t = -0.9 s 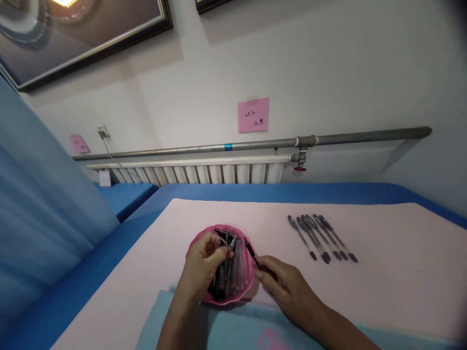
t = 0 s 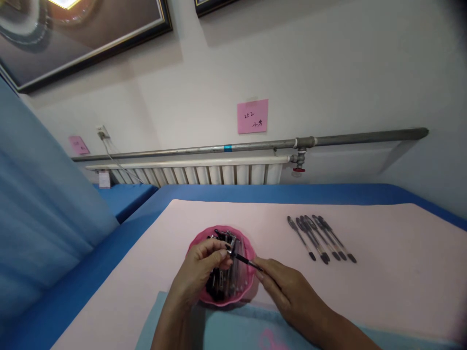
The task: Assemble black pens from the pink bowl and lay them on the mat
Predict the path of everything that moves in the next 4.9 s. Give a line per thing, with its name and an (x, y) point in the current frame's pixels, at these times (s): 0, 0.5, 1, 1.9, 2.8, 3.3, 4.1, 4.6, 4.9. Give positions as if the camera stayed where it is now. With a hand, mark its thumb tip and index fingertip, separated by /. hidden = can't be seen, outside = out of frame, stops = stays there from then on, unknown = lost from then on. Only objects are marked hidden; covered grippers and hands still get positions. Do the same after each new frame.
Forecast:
left hand: (227, 249)/(229, 249) (213, 230)/(227, 242) (215, 231)/(228, 242) (239, 244)/(238, 249) (231, 235)/(232, 243) (226, 233)/(226, 241) (222, 233)/(219, 239) (226, 235)/(226, 246) (233, 237)/(230, 244)
right hand: (260, 271)/(248, 267) (258, 271)/(247, 272) (254, 268)/(249, 274) (253, 274)/(253, 286) (257, 263)/(259, 278) (256, 264)/(257, 279) (257, 267)/(260, 282) (251, 278)/(256, 293) (252, 272)/(253, 289)

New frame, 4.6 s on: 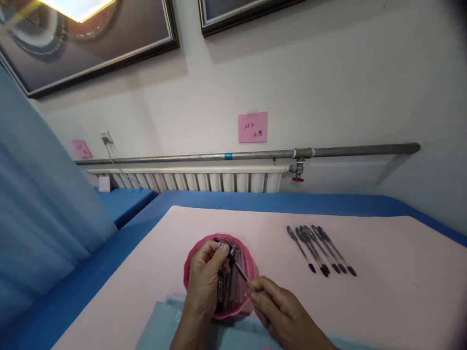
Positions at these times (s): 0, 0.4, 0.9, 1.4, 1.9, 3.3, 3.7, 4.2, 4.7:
black pen with rubber grip: (247, 279) (247, 277) (255, 261) (262, 261) (264, 264) (290, 241) (288, 241) (285, 240) (297, 243)
left hand: (226, 244)/(225, 256) (233, 246)/(229, 253) (236, 248)/(242, 245) (222, 240)/(231, 243) (231, 244)/(237, 240) (271, 314)/(266, 294) (271, 330)/(264, 307) (284, 307)/(281, 281) (286, 277)/(290, 269)
right hand: (250, 289)/(255, 305) (251, 283)/(252, 301) (258, 267)/(262, 281) (263, 262)/(259, 271) (266, 262)/(262, 274) (289, 241)/(281, 240) unknown

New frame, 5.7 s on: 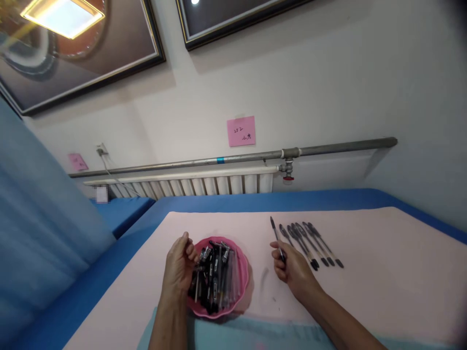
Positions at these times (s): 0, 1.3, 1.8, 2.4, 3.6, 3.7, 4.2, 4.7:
black pen with rubber grip: (278, 240) (259, 241) (257, 245) (254, 248) (253, 251) (253, 252) stops
left hand: (190, 232)/(186, 244) (196, 240)/(198, 253) (198, 245)/(199, 254) (197, 247)/(197, 255) (229, 254)/(230, 258) (227, 255)/(229, 260) (220, 258)/(230, 258) (216, 247)/(222, 238)
right hand: (276, 241)/(275, 243) (261, 248)/(256, 247) (258, 253)/(253, 250) (256, 257)/(252, 255) (255, 258)/(252, 258) stops

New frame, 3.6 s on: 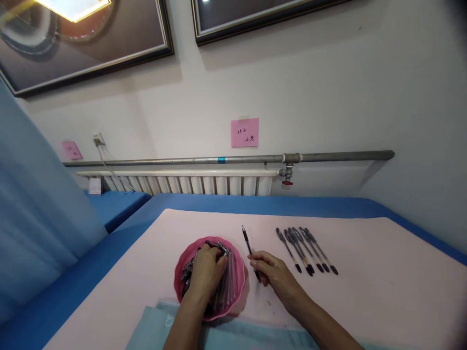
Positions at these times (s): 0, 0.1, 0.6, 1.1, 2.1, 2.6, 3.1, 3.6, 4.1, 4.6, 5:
black pen with rubber grip: (251, 254) (251, 255) (252, 255) (250, 258) (243, 269) (251, 258) (294, 254) (330, 251) stops
black pen cap: hidden hidden hidden (214, 243) (225, 262) (233, 243) (278, 240) (319, 238) hidden hidden hidden
left hand: (225, 255)/(226, 260) (223, 257)/(225, 261) (216, 259)/(226, 259) (214, 248)/(220, 239) (223, 264)/(234, 259) (217, 257)/(217, 236) (211, 253)/(212, 244) (210, 255)/(212, 247) (195, 250)/(197, 253) (206, 261)/(210, 264) (212, 270)/(213, 271)
right hand: (252, 262)/(248, 261) (252, 261)/(249, 261) (252, 261)/(250, 261) (253, 263)/(247, 263) (256, 272)/(249, 276) (259, 262)/(253, 267) unknown

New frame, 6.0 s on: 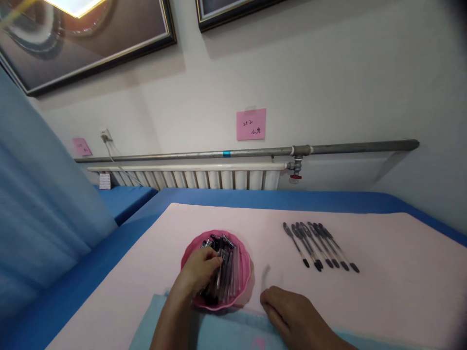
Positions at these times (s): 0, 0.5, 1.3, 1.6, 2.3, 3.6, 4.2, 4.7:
clear pen barrel: hidden (256, 287) (251, 286) (257, 277) (257, 274) (266, 264) (248, 299) (271, 253)
black ink refill: (219, 275) (244, 264) (209, 245) (207, 264) (227, 286) (206, 279) (235, 265) (245, 247)
left hand: (221, 258)/(218, 263) (247, 263)/(242, 270) (192, 228)/(192, 233) (203, 232)/(201, 237) (244, 242)/(234, 252) (214, 231)/(213, 243) (225, 232)/(236, 235) (258, 253)/(261, 260)
right hand: (268, 302)/(269, 316) (263, 288)/(261, 297) (259, 297)/(265, 310) (266, 287)/(267, 297) (261, 278)/(264, 293) (277, 282)/(281, 299) (254, 308)/(253, 323) (278, 269)/(271, 281)

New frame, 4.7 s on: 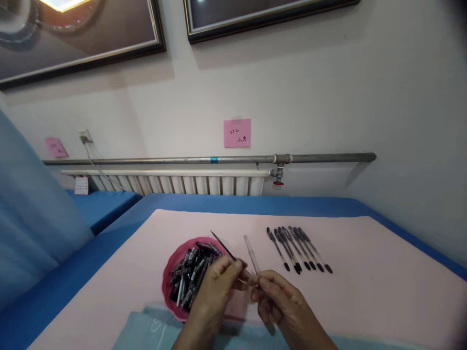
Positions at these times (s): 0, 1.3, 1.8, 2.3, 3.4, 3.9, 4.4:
clear pen barrel: (253, 259) (242, 284) (249, 283) (259, 285) (261, 284) (259, 285) (237, 291)
black ink refill: (229, 254) (219, 248) (245, 249) (263, 276) (265, 275) (261, 277) (239, 297)
left hand: (241, 259)/(244, 266) (232, 255)/(233, 266) (212, 247)/(215, 253) (190, 245)/(189, 246) (193, 270)/(198, 269) (208, 264)/(211, 265) (221, 253)/(218, 253)
right hand: (260, 275)/(253, 287) (249, 295)/(252, 308) (250, 293)/(253, 300) (255, 298)/(255, 291) (251, 286)/(254, 292) (251, 291)/(254, 294) (241, 314)/(241, 325)

